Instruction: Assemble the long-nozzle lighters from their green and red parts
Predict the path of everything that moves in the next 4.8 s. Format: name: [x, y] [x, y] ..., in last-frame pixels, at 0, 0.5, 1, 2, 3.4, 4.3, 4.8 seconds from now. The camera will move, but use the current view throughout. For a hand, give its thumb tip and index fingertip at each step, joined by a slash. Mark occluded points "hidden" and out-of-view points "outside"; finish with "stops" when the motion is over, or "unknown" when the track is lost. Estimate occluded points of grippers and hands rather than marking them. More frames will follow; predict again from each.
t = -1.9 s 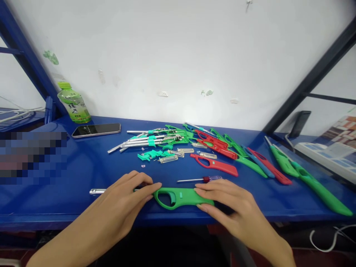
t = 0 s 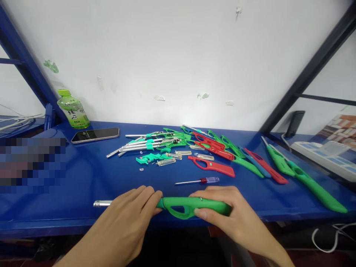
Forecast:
green long-nozzle lighter: [179, 204] [179, 200] [176, 194] [179, 205] [166, 193] [161, 194] [159, 194]
left hand: [147, 205]/[164, 198] [145, 199]/[163, 192] [160, 205]/[166, 182] [170, 209]/[181, 200] [160, 195]/[166, 182] [152, 177]/[155, 168] [150, 158]/[150, 165]
right hand: [192, 208]/[189, 206] [188, 209]/[186, 206] [195, 201]/[192, 185] [182, 211]/[176, 199] [189, 197]/[182, 184] [222, 174]/[214, 169] [211, 181]/[209, 180]

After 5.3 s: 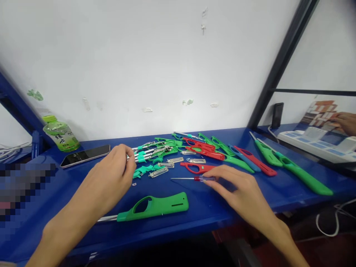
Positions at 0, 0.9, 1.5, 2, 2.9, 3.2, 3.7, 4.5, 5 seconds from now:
green long-nozzle lighter: [154, 206] [154, 206] [154, 206] [154, 206] [154, 206] [154, 206] [154, 206] [130, 215] [130, 210]
small purple-handled screwdriver: [197, 179] [156, 159] [159, 153] [167, 145] [169, 143] [183, 141] [189, 146] [178, 175] [182, 173]
tiny screw: hidden [133, 157] [131, 153] [129, 153] [122, 148] [135, 155] [157, 168] hidden hidden
left hand: [133, 156]/[130, 163] [133, 151]/[136, 160] [130, 150]/[136, 155] [128, 148]/[137, 152] [122, 145]/[130, 149] [139, 155]/[142, 160] [161, 169]/[163, 175] [183, 195]/[184, 202] [182, 195]/[184, 202]
right hand: [207, 177]/[203, 177] [183, 157]/[176, 158] [187, 151]/[183, 149] [194, 142]/[194, 139] [190, 139]/[194, 138] [203, 129]/[205, 130] [210, 124]/[215, 122] [173, 163]/[173, 163] [178, 161]/[175, 161]

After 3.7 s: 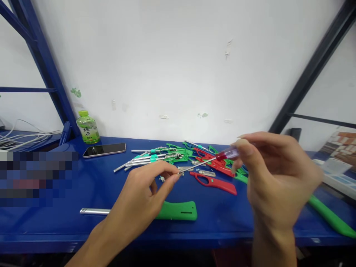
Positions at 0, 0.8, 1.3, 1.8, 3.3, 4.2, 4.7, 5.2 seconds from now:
green long-nozzle lighter: [165, 211] [141, 213] [141, 208] [142, 207] [142, 207] [146, 207] stops
small purple-handled screwdriver: [220, 156] [200, 181] [202, 181] [202, 183] [206, 181] [206, 187] stops
left hand: [180, 173]/[180, 180] [193, 204]/[193, 211] [191, 203]/[193, 212] [192, 207]/[192, 216] [197, 206]/[201, 202] [202, 199]/[201, 205] [200, 198]/[203, 209] [202, 198]/[206, 209]
right hand: [235, 141]/[242, 139] [194, 169]/[194, 170] [198, 169]/[195, 168] [197, 171]/[194, 170] [185, 177]/[215, 180] [194, 172]/[217, 180] [200, 176]/[217, 182] [203, 176]/[204, 186]

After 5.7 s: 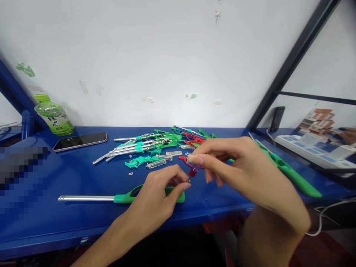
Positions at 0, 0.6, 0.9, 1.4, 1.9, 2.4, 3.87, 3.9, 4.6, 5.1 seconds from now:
green long-nozzle lighter: [130, 197] [129, 198] [129, 197] [130, 197] [136, 186] [134, 188] stops
small purple-handled screwdriver: [192, 172] [188, 172] [189, 174] [190, 175] [189, 177] [183, 171] [191, 171] [190, 171] [192, 174] [190, 171]
right hand: [187, 157]/[189, 170] [185, 157]/[180, 163] [178, 164]/[196, 168] [188, 163]/[177, 166] [175, 167]/[202, 176] [186, 157]/[170, 153] [177, 157]/[205, 161] [176, 157]/[205, 161] [174, 163]/[195, 166] [188, 159]/[187, 162]

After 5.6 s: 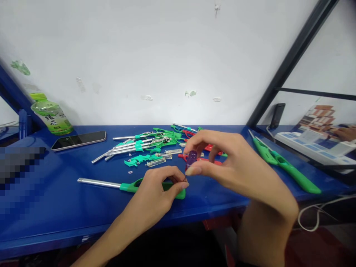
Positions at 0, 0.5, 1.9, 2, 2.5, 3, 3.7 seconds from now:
green long-nozzle lighter: [133, 187] [134, 187] [134, 188] [133, 188] [133, 190] [133, 189] [159, 187]
left hand: [187, 181]/[187, 189] [186, 181]/[186, 190] [185, 182]/[188, 189] [185, 183]/[187, 189] [184, 182]/[188, 187] [172, 179]/[181, 175] [154, 187]/[163, 184]
right hand: [180, 163]/[187, 161] [176, 160]/[204, 163] [182, 162]/[199, 165] [179, 163]/[202, 167] [188, 163]/[187, 166] unknown

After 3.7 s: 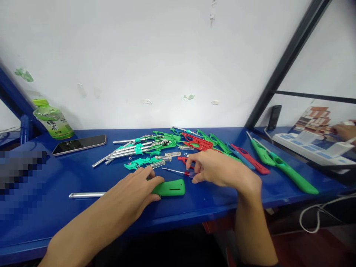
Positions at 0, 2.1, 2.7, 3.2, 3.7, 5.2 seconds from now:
green long-nozzle lighter: [159, 190] [265, 162] [263, 163] stops
green lighter casing half: [222, 147] [222, 147] [222, 147] [222, 147] [215, 137] [167, 198]
left hand: [154, 190]/[163, 187] [124, 156]/[136, 152] [119, 150]/[114, 126] [116, 150]/[116, 131] [118, 151]/[119, 135] [113, 156]/[115, 160]
right hand: [195, 181]/[189, 172] [268, 167]/[271, 170] [227, 155]/[230, 152] [226, 147]/[227, 144] [216, 139]/[217, 136] [170, 202]/[171, 196]

